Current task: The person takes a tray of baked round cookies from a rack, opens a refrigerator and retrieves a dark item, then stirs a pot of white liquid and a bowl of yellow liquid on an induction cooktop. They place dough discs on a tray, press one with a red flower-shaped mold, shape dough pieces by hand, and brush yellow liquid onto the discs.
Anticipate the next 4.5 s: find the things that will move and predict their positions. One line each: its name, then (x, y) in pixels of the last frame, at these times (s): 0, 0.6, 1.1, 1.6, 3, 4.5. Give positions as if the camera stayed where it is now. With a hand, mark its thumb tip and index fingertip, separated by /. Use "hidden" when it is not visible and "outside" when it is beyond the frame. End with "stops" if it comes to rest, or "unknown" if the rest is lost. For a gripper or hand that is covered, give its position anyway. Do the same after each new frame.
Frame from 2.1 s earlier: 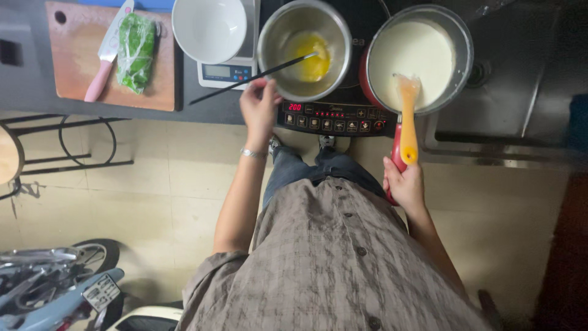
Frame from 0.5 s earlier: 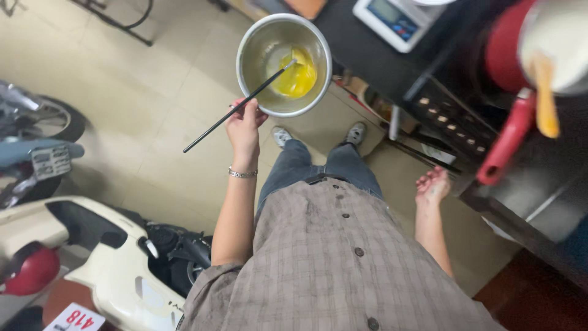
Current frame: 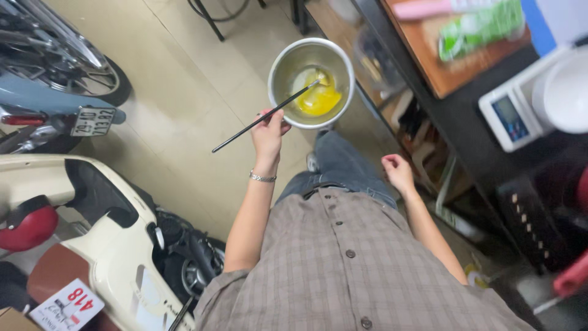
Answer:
steel mixing bowl: (311, 83) (155, 107) (15, 66) outside outside outside
thin black-handled brush: (267, 116) (134, 137) outside outside outside outside
round wooden stool with black frame: outside outside outside outside (221, 68) (221, 68)
left hand: (281, 103)/(280, 104) (129, 116)/(132, 116) outside outside outside outside
right hand: (375, 147)/(374, 148) outside outside (149, 41)/(175, 58) outside outside

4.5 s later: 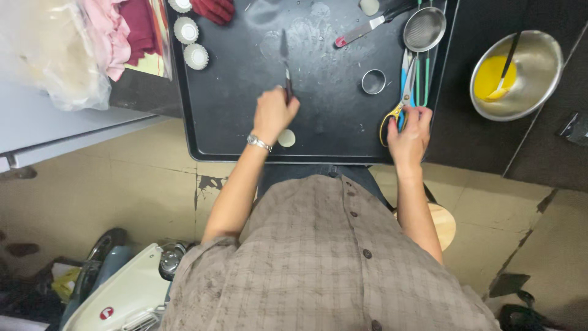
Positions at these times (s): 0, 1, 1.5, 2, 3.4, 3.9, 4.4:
yellow-handled scissors: (401, 109) (319, 99) stops
blue scissors: (405, 87) (363, 87) stops
dark-handled palette knife: (287, 70) (338, 101) stops
thin dough disc: (287, 138) (283, 135) (280, 136) (281, 121) (290, 116) (290, 118) (285, 117)
red flower-shaped mold: (214, 8) hidden hidden hidden (268, 104) (266, 106) (258, 103)
left hand: (297, 96)/(285, 99) (278, 126)/(278, 116) unknown
right hand: (390, 115)/(405, 102) (276, 136)/(273, 123) (276, 134)/(276, 132) (277, 110)/(275, 108) (300, 109)/(304, 111) (287, 114)/(304, 95) (271, 118)/(287, 91)

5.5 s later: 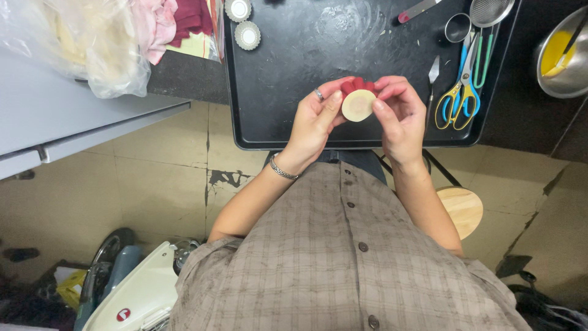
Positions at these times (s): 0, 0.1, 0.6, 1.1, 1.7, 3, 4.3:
yellow-handled scissors: (463, 86) (463, 86) (463, 86) (463, 86) (474, 85) (473, 127) (449, 123)
thin dough disc: (358, 106) (361, 108) (355, 102) (342, 92) (374, 82) (411, 67) (417, 61)
red flower-shaped mold: (357, 92) (359, 93) (354, 90) (347, 87) (372, 75) (415, 51) (413, 47)
left hand: (338, 93)/(353, 80) (340, 95)/(353, 81) (333, 91)/(349, 78) (323, 87)/(335, 67) (352, 83)/(362, 72) (388, 75)/(393, 56) (388, 72)/(391, 56)
right hand: (374, 103)/(380, 99) (368, 106)/(382, 96) (358, 116)/(377, 94) (418, 100)/(420, 97) (444, 104)/(461, 96) (404, 147)/(421, 121) (425, 149)/(405, 132)

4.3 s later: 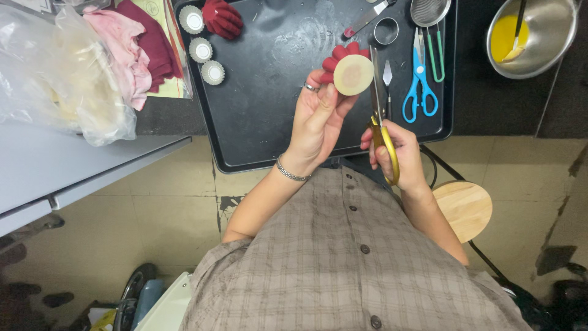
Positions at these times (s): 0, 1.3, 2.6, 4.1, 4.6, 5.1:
yellow-handled scissors: (379, 124) (404, 123) (396, 88) stops
thin dough disc: (354, 74) (355, 87) (354, 101) (355, 102) (287, 114) (280, 104)
red flower-shaped mold: (346, 63) (350, 75) (351, 90) (351, 90) (288, 110) (280, 100)
red flower-shaped mold: (222, 19) (222, 19) (222, 19) (222, 19) (239, 24) (254, 28)
left hand: (330, 88)/(332, 74) (327, 85)/(337, 76) (353, 102)/(345, 81) (336, 93)/(343, 81) (276, 108)/(281, 94) (258, 98)/(270, 85)
right hand: (379, 150)/(367, 137) (405, 147)/(386, 133) (385, 109)/(386, 87) (373, 92)/(368, 81) unknown

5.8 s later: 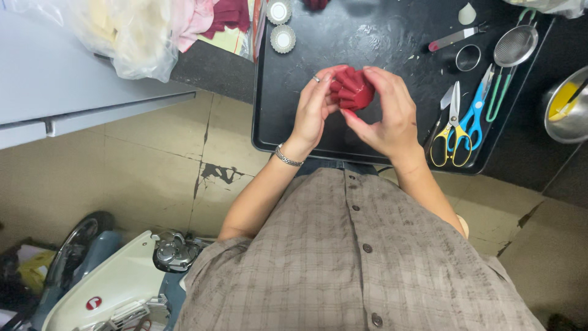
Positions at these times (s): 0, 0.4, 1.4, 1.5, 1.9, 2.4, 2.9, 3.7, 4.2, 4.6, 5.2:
red flower-shaped mold: (342, 90) (345, 91) (355, 118) (343, 87) (307, 58) stops
red flower-shaped mold: (355, 88) (356, 90) (357, 123) (343, 91) (307, 60) stops
crumpled clear plastic bag of dough: (127, 35) (127, 35) (127, 35) (127, 35) (127, 35) (134, 8) outside outside outside stops
clear zip bag with red seal: (247, 30) (247, 30) (247, 30) (247, 30) (247, 30) (247, 30) (247, 30) (247, 30) outside outside outside
left hand: (325, 76)/(344, 67) (358, 104)/(351, 75) (357, 134)/(350, 120) (352, 102)/(344, 86) (315, 36)/(304, 21) outside outside/(95, 0) (125, 23)/outside (239, 20)/(225, 6) outside outside
right hand: (347, 109)/(367, 72) (347, 109)/(368, 73) (354, 133)/(356, 115) (341, 105)/(345, 77) (335, 57)/(340, 32) (228, 60)/(212, 41) (211, 25)/outside (498, 20)/(512, 7) (363, 36)/(365, 27) (249, 26)/(240, 12) outside

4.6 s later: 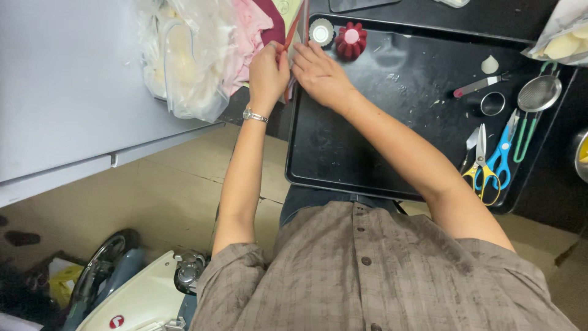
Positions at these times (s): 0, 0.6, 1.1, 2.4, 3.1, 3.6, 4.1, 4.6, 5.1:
clear zip bag with red seal: (291, 37) (285, 36) (304, 64) stops
stack of dough discs: hidden hidden (314, 64) (452, 176) (460, 177) (461, 176) (464, 177) (459, 163) (437, 152)
left hand: (287, 46)/(285, 44) (267, 49)/(263, 46) (296, 77)/(293, 71) (443, 200)/(440, 186) (451, 200)/(445, 189) (453, 198)/(448, 190) (457, 201)/(449, 190) (451, 185)/(445, 176) (439, 178)/(432, 163)
right hand: (299, 75)/(294, 64) (269, 53)/(275, 46) (309, 70)/(306, 61) (462, 198)/(468, 190) (466, 199)/(476, 191) (468, 196)/(476, 187) (470, 199)/(479, 188) (460, 187)/(477, 171) (443, 163)/(456, 161)

